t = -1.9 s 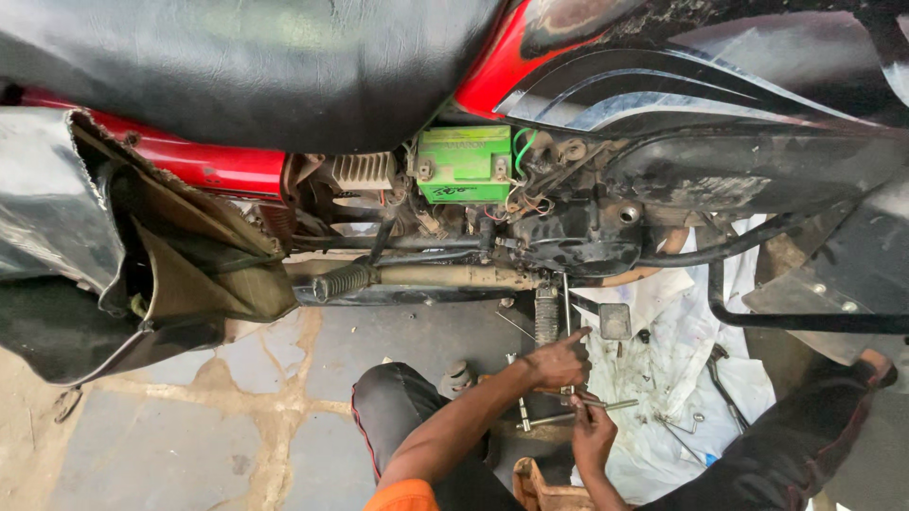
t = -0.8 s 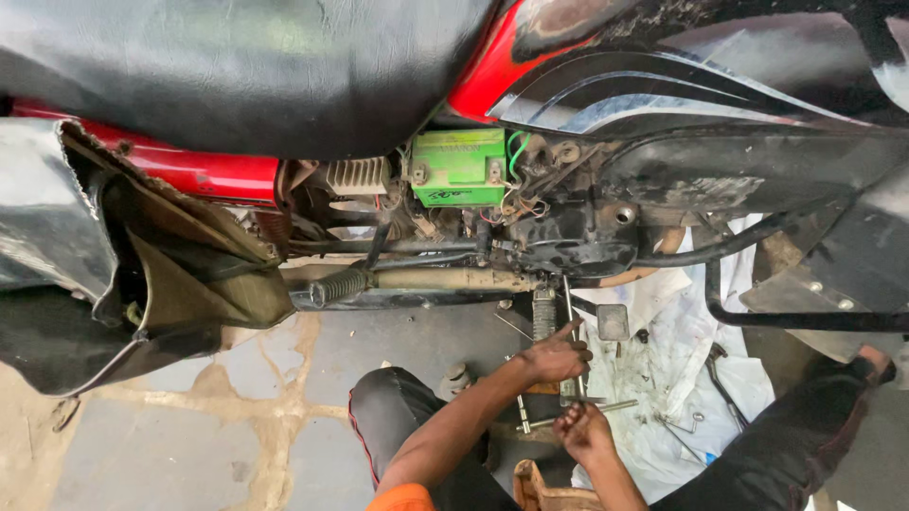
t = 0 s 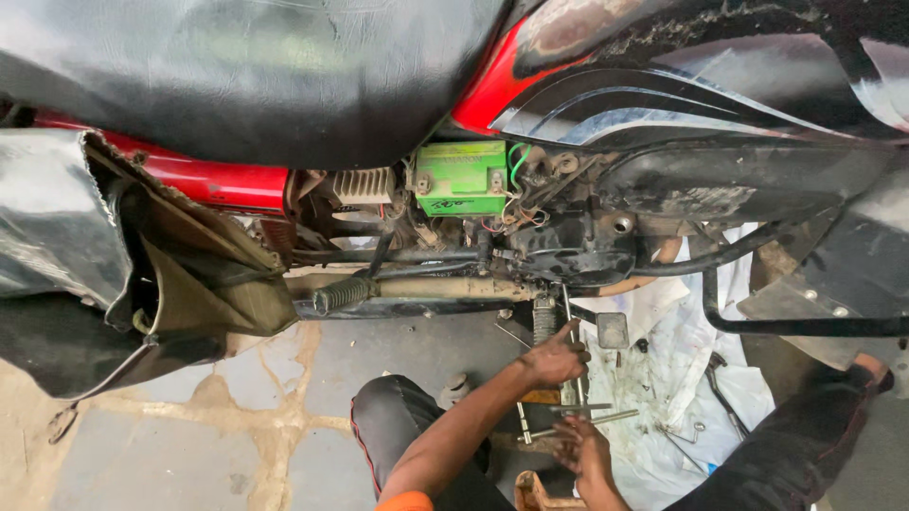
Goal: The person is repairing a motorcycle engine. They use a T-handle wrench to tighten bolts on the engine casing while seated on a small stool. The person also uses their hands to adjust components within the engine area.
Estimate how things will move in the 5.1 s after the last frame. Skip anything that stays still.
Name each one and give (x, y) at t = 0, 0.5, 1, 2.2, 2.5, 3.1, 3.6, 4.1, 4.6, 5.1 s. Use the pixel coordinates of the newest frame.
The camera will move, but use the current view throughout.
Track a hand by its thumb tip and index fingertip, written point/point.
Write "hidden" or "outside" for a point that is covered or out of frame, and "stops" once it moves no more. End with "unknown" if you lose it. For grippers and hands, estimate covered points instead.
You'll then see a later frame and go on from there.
left hand: (567, 370)/(566, 373) (571, 371)/(559, 373) (566, 375)/(557, 376) (564, 366)/(559, 367) (557, 367)/(557, 366) (586, 292)/(587, 279) (589, 270)/(591, 261) (600, 282)/(595, 255) (598, 284)/(596, 264) (601, 286)/(599, 264)
right hand: (579, 414)/(563, 418) (566, 407)/(571, 407) (565, 402)/(569, 403) (562, 390)/(570, 392) (567, 373)/(558, 381) (573, 405)/(570, 419) (578, 384)/(580, 390) (578, 394)/(578, 393) (572, 380)/(569, 386) (590, 368)/(574, 370)

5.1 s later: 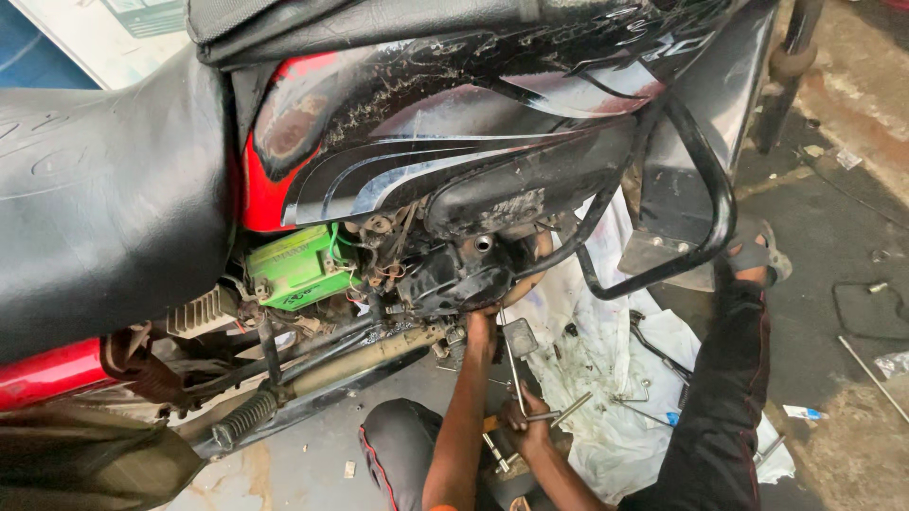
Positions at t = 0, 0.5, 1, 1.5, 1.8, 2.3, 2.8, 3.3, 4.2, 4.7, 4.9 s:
long steel T-handle wrench: (513, 365) (553, 412) (541, 357) (530, 351) (530, 350) (532, 348) (532, 356) (535, 350) stops
left hand: (501, 298)/(492, 279) (500, 297)/(493, 275) (501, 298)/(492, 274) (501, 298)/(496, 279) (500, 298)/(492, 277) (504, 299)/(493, 275) (528, 356)/(523, 323) (554, 389)/(562, 388) (553, 374)/(561, 374) (558, 385)/(565, 387) (559, 380)/(565, 380)
right hand: (524, 376)/(511, 384) (570, 465)/(565, 465) (559, 394)/(555, 387) (538, 382)/(529, 379) (543, 382)/(538, 378) (547, 379)/(543, 375) (573, 379)/(541, 378) (564, 396)/(549, 403) (571, 415)/(580, 410) (574, 399)/(578, 396) (590, 403)/(584, 430)

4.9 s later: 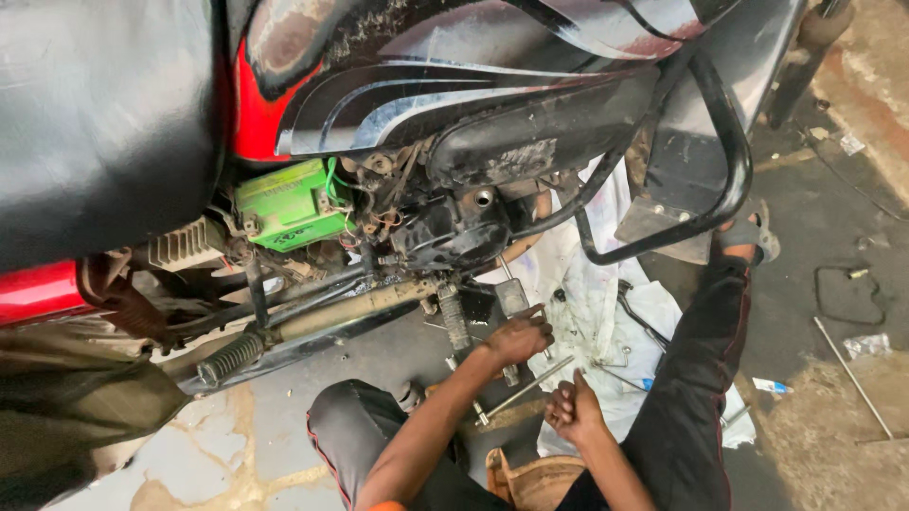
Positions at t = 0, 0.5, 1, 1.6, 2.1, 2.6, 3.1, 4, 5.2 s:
left hand: (545, 340)/(550, 341) (544, 336)/(552, 336) (554, 336)/(562, 338) (544, 333)/(547, 336) (550, 344)/(554, 345) (538, 337)/(540, 341) (543, 341)/(547, 343) (544, 357)/(545, 357) (522, 350)/(521, 348)
right hand: (571, 365)/(564, 389) (549, 355)/(544, 364) (562, 361)/(545, 372) (565, 366)/(552, 376) (558, 352)/(547, 361) (555, 370)/(554, 368) (540, 363)/(550, 352) (544, 347)/(541, 350) (532, 338)/(547, 342)

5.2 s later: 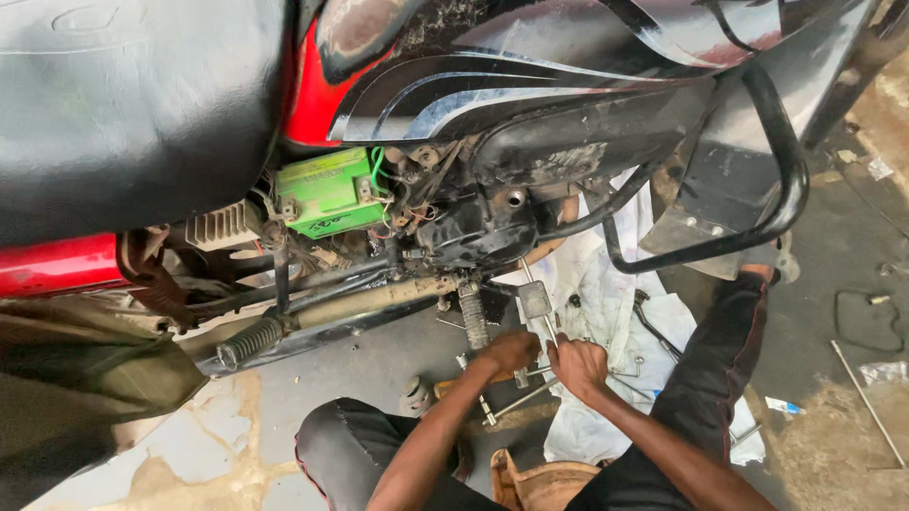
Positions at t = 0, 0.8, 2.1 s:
left hand: (536, 354)/(535, 353) (552, 325)/(556, 322) (554, 313)/(561, 311)
right hand: (548, 344)/(562, 348) (563, 367)/(569, 343) (560, 365)/(578, 351)

